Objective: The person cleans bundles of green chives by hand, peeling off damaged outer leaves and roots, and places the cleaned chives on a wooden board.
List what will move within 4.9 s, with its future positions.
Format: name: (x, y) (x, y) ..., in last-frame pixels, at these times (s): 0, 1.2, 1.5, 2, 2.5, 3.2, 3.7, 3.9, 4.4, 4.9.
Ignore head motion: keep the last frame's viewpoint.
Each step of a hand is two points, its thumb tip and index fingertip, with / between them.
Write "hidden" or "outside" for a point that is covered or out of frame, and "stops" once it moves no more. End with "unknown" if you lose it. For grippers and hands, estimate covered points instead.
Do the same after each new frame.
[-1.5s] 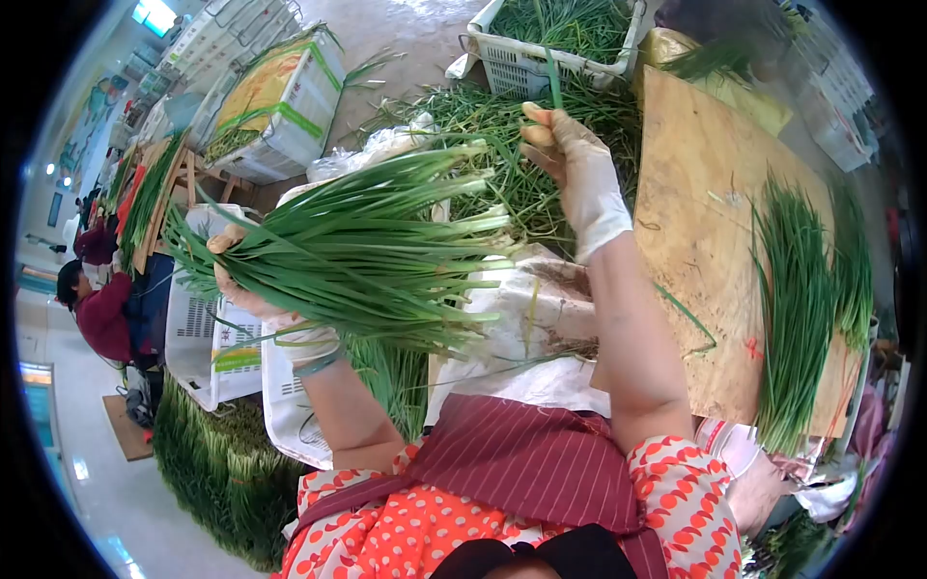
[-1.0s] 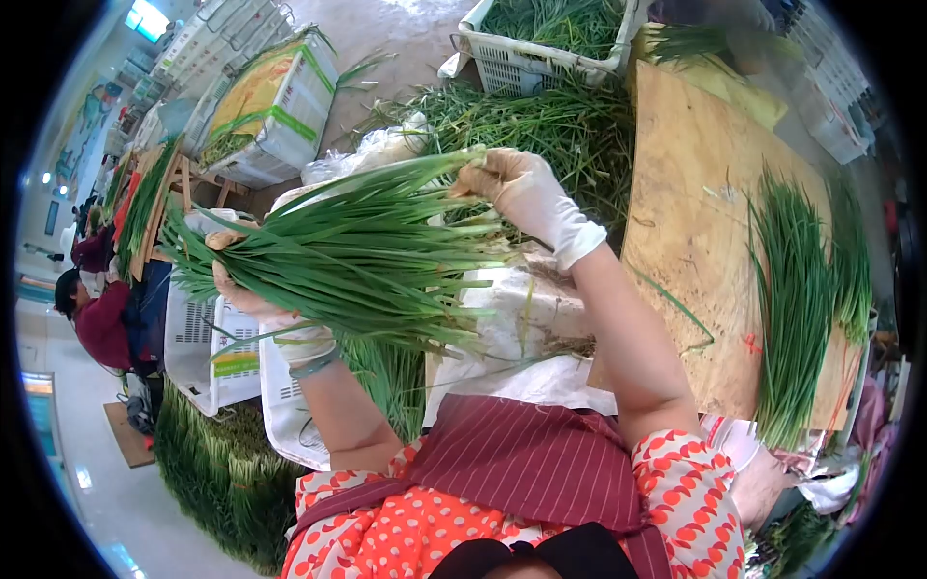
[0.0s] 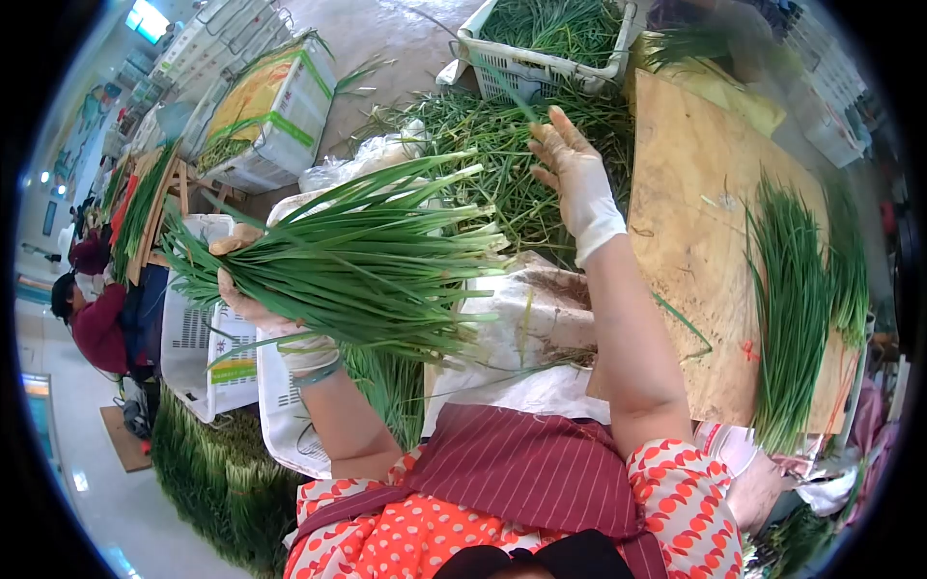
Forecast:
bunch of green chives: (348, 263) (346, 272) (342, 268) (335, 276) (340, 275) (336, 281) (339, 298) (348, 295) (348, 287) (345, 280)
left hand: (225, 267)/(232, 232) (213, 274)/(217, 260) (214, 280)/(212, 262) (203, 293)/(205, 280) (204, 301)/(201, 276) (217, 298)/(223, 277) (219, 300)/(215, 287) (226, 302)/(219, 287) (225, 292)/(216, 269) (226, 288)/(220, 269)
right hand: (541, 123)/(535, 112) (457, 255)/(449, 235) (468, 189)/(456, 192) (553, 180)/(556, 156) (494, 203)/(486, 203) (417, 224)/(409, 206) (589, 146)/(586, 143) (498, 193)/(496, 165) (485, 178)/(467, 187) (478, 253)/(467, 269)

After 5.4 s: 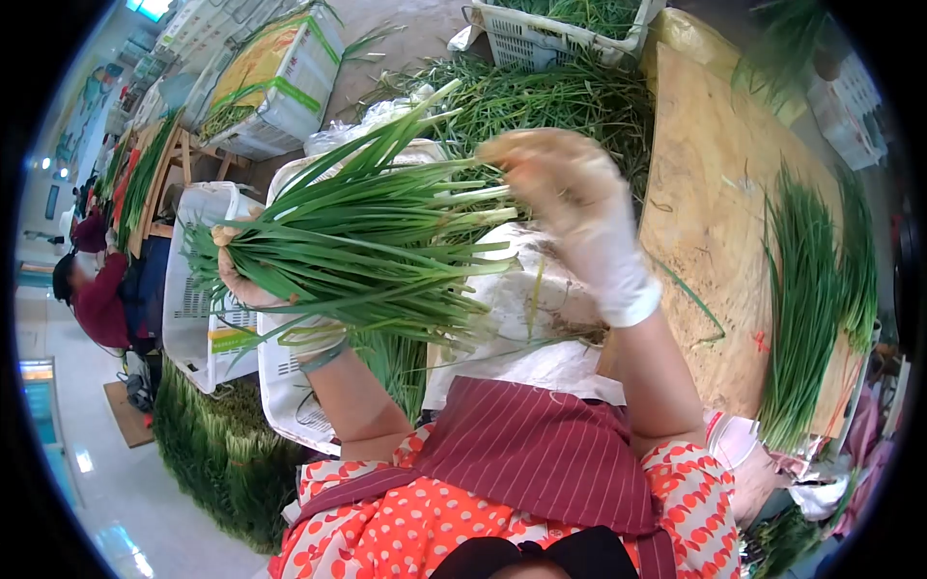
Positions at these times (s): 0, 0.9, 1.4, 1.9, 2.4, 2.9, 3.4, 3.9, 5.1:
bunch of green chives: (352, 242) (360, 245) (369, 236) (361, 236) (353, 233) (354, 231) (366, 226) (361, 225) (374, 216)
left hand: (226, 257)/(219, 239) (229, 257)/(225, 229) (239, 238)/(239, 234) (234, 230)/(237, 210) (229, 236)/(225, 211) (236, 227)/(235, 204) (251, 214)/(262, 213) (242, 222)/(249, 216) (252, 217)/(264, 204)
right hand: (526, 168)/(520, 143) (468, 190)/(458, 188) (534, 154)/(522, 155) (494, 232)/(483, 224) (502, 195)/(474, 154) (482, 151)/(466, 149) (640, 117)/(628, 111) (565, 157)/(567, 135) (502, 178)/(502, 137)

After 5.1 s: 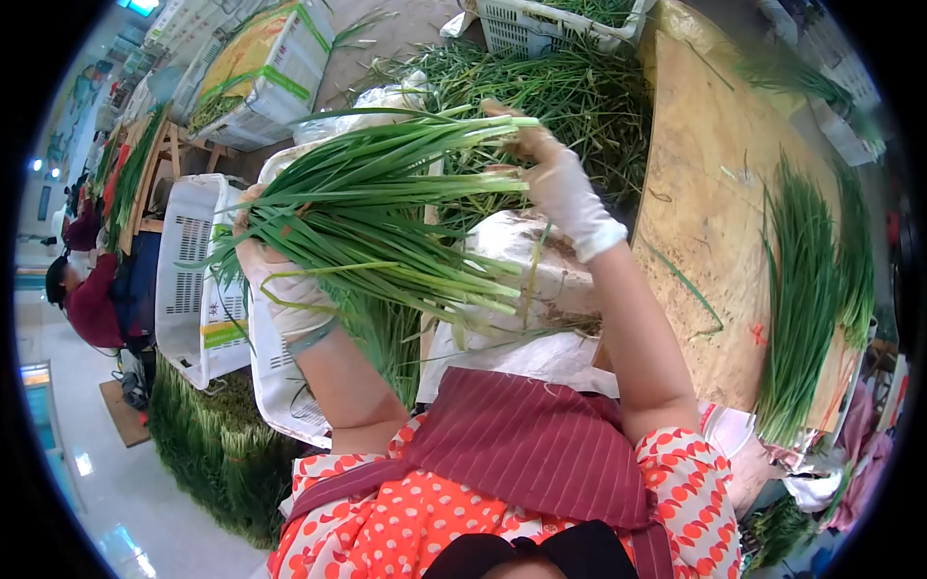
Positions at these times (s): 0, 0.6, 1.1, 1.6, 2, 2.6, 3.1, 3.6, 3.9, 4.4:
bunch of green chives: (366, 206) (359, 203) (365, 196) (332, 219) (348, 209) (344, 218) (337, 224) (341, 227) (343, 227) (345, 253)
left hand: (240, 210)/(253, 196) (229, 212)/(234, 201) (244, 206)/(247, 192) (221, 214)/(225, 203) (232, 217)/(241, 202) (222, 215)/(230, 193) (208, 227)/(215, 204) (220, 221)/(231, 196) (215, 224)/(227, 206) (232, 222)/(236, 213)
right hand: (499, 167)/(499, 124) (579, 112)/(571, 103) (510, 116)/(496, 125) (687, 82)/(663, 79) (485, 218)/(484, 203) (482, 129)/(469, 133) (555, 131)/(541, 145) (475, 119)/(456, 124) (605, 80)/(578, 60) (484, 217)/(436, 164)

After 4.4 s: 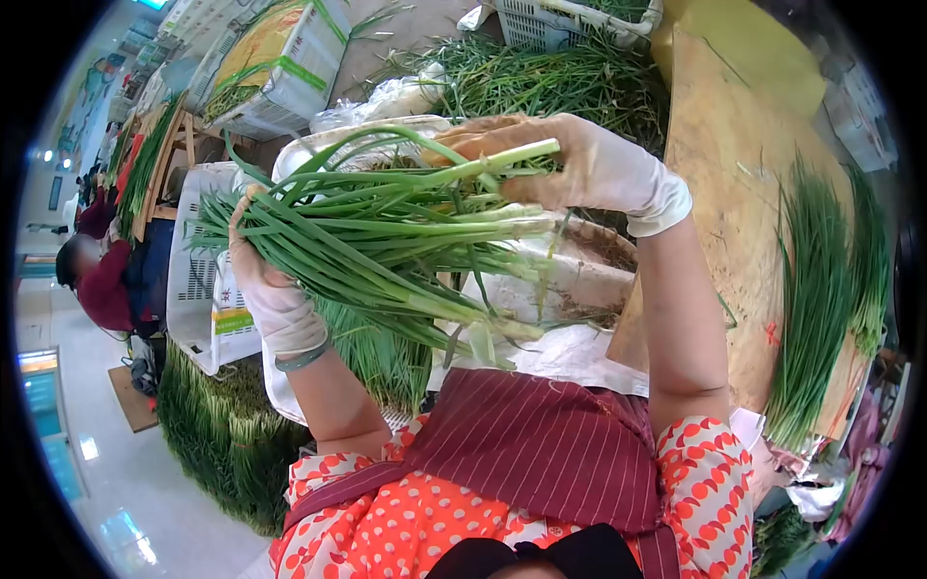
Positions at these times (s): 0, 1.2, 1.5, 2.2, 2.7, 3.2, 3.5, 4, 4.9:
bunch of green chives: (362, 234) (343, 239) (348, 222) (336, 234) (340, 224) (341, 226) (346, 233) (337, 259) (344, 240)
left hand: (248, 204)/(253, 195) (236, 257)/(242, 242) (244, 242)/(251, 224) (225, 234)/(232, 214) (226, 245)/(232, 225) (228, 245)/(232, 233) (230, 247)/(235, 234) (231, 248)/(237, 230) (229, 265)/(234, 244)
right hand: (505, 198)/(458, 144) (801, 118)/(775, 132) (504, 160)/(488, 132) (428, 166)/(421, 168) (628, 17)/(609, 11) (453, 93)/(443, 111) (615, 61)/(612, 43) (368, 220)/(348, 215) (469, 227)/(447, 194)

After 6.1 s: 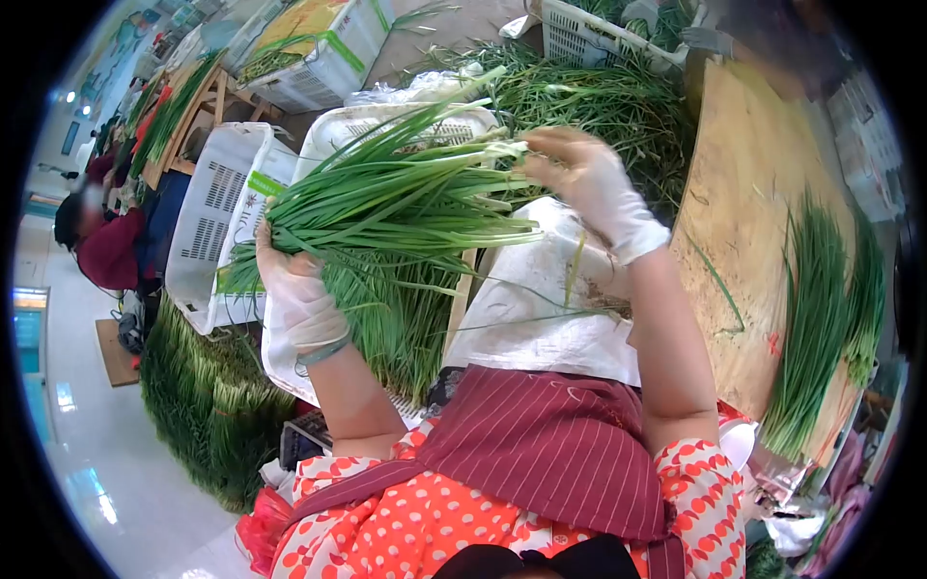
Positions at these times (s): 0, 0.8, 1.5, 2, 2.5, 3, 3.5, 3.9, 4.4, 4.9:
bunch of green chives: (384, 195) (389, 180) (381, 173) (383, 174) (372, 144) (391, 133) (385, 131) (379, 127) (368, 121) (326, 75)
left hand: (265, 223)/(274, 201) (267, 216)/(278, 197) (263, 209)/(270, 188) (260, 206)/(270, 188) (254, 205)/(263, 184) (272, 195)/(284, 177) (267, 200)/(280, 178) (269, 188)/(280, 165) (248, 168)/(257, 144) (213, 150)/(223, 126)
right hand: (527, 165)/(539, 144) (567, 119)/(573, 98) (546, 127)/(536, 136) (532, 164)/(535, 167) (615, 115)/(604, 108) (521, 134)/(507, 138) (746, 113)/(732, 102) (510, 121)/(521, 112) (510, 103)/(493, 99) (598, 145)/(600, 126)

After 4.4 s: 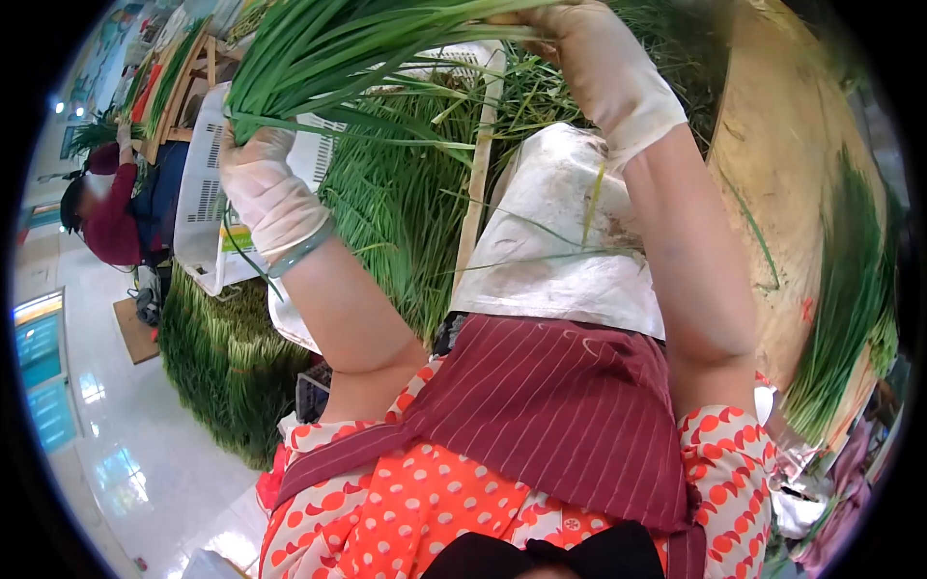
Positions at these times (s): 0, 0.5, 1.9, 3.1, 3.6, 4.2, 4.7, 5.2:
bunch of green chives: (348, 43) (303, 9) outside outside outside (398, 21) (399, 30) (419, 41)
left hand: (230, 116)/(237, 90) (188, 105)/(197, 79) (243, 70)/(263, 54) (256, 89)/(271, 69) (236, 99)/(246, 72) (239, 108)/(242, 83) (242, 105)/(246, 78) (245, 100)/(247, 75)
right hand: outside (617, 59)/(618, 41) outside (759, 61)/(747, 52) (565, 56)/(566, 27) (665, 39)/(624, 47) outside outside

